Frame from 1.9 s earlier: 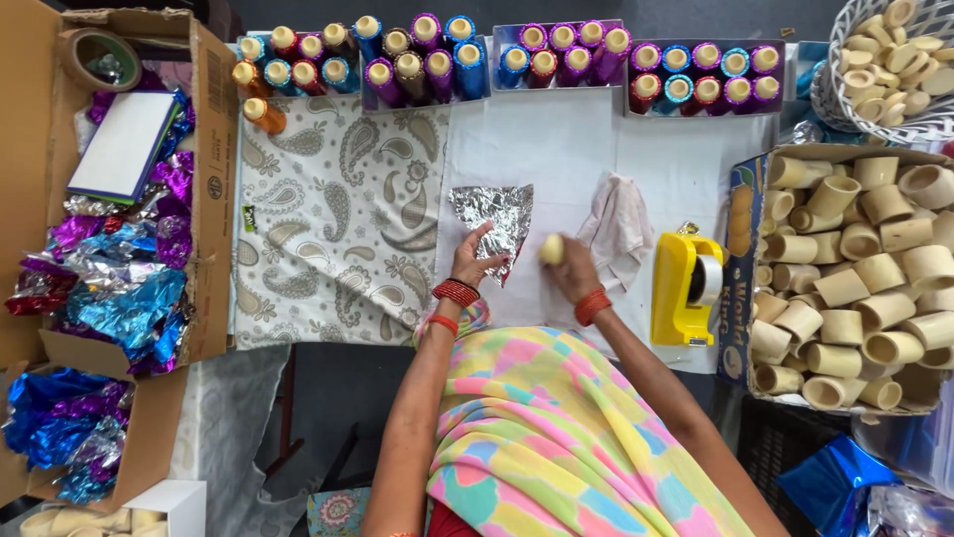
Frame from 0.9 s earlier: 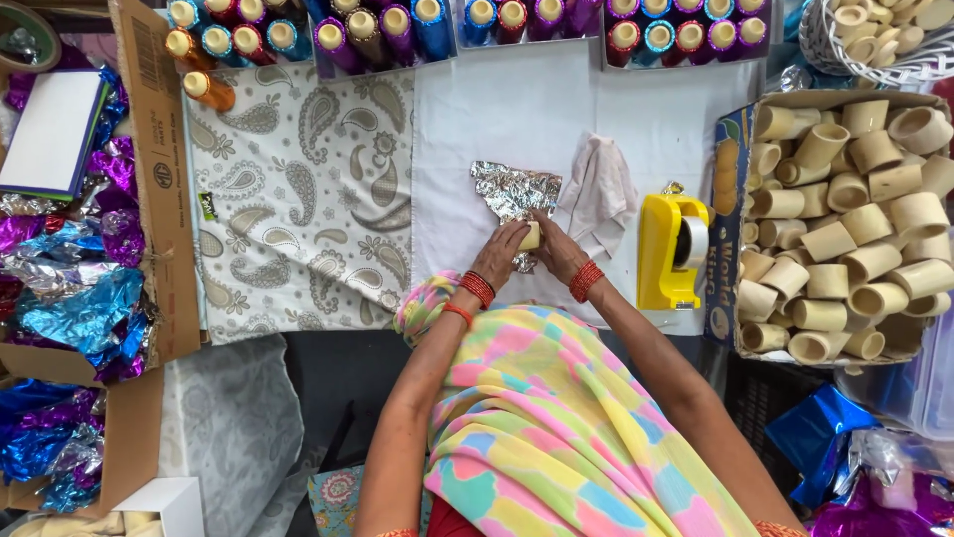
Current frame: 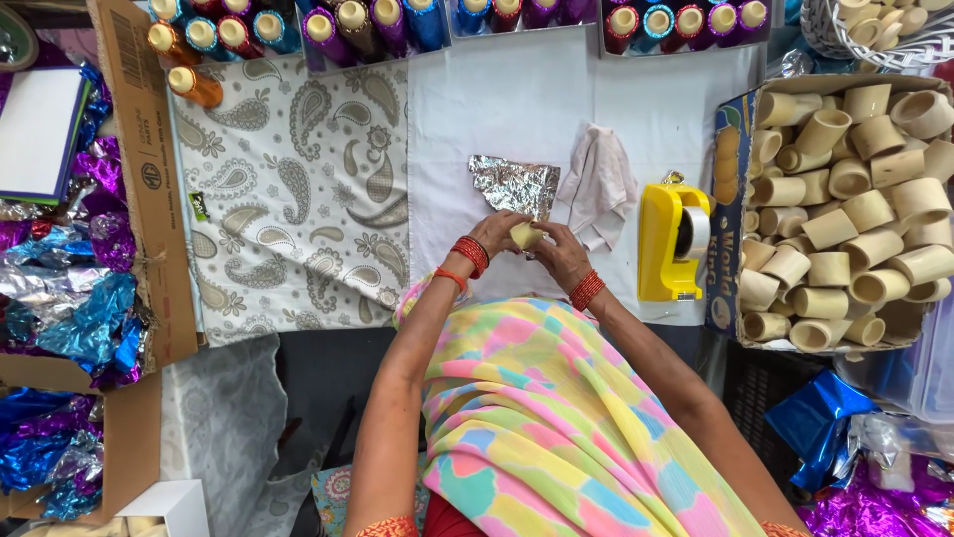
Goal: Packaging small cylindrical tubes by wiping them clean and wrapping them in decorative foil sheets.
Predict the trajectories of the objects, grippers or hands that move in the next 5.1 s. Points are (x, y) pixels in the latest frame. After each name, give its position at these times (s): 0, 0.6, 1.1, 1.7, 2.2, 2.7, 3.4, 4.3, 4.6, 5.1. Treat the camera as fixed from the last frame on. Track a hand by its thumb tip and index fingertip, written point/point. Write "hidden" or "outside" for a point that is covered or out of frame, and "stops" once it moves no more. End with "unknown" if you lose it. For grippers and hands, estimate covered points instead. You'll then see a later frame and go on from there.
red and silver foil sheet: (516, 194) (525, 183) (518, 175) (512, 181) (514, 189) (519, 190) (539, 176) (542, 179) (544, 164) (539, 172)
small bamboo tube: (523, 234) (527, 205) hidden hidden hidden hidden hidden hidden hidden hidden
left hand: (519, 249)/(531, 217) (517, 210)/(533, 194) (524, 215)/(532, 190) (516, 226)/(526, 195) (519, 227)/(519, 189) (522, 220)/(528, 187) (529, 220)/(550, 170) (538, 226)/(532, 175) (531, 259)/(491, 148) (558, 232)/(563, 168)
right hand: (533, 255)/(530, 244) (543, 200)/(546, 196) (539, 180)/(540, 181) (529, 187)/(532, 187) (545, 171)/(540, 164) (536, 178)/(531, 172) (577, 176)/(575, 170) (561, 232)/(569, 190) (578, 220)/(590, 183) (571, 220)/(585, 191)

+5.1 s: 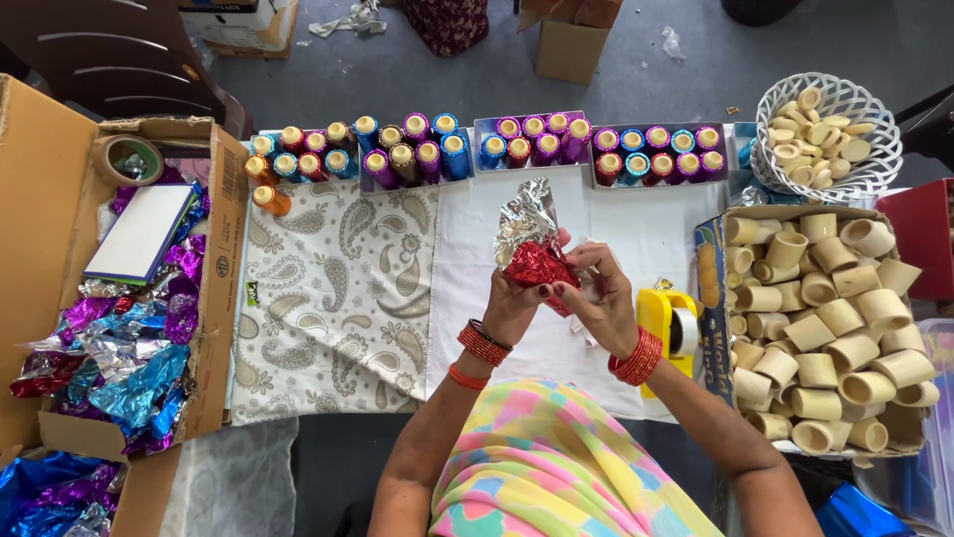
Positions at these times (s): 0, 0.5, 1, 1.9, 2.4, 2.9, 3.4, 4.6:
red and silver foil sheet: (534, 248) (541, 250) (516, 228) (510, 229) (514, 214) (525, 239) (515, 257) (508, 246)
left hand: (548, 289)/(552, 245) (555, 291)/(556, 258) (526, 253)/(525, 207) (526, 256)/(527, 198) (530, 249)/(522, 200) (544, 265)/(543, 219) (526, 266)/(534, 232) (503, 238)/(529, 226)
right hand: (560, 287)/(570, 265) (562, 236)/(564, 226) (561, 228)/(573, 192) (553, 244)/(547, 225) (543, 257)/(543, 216) (564, 250)/(556, 231) (555, 259)/(542, 239) (519, 299)/(514, 230)

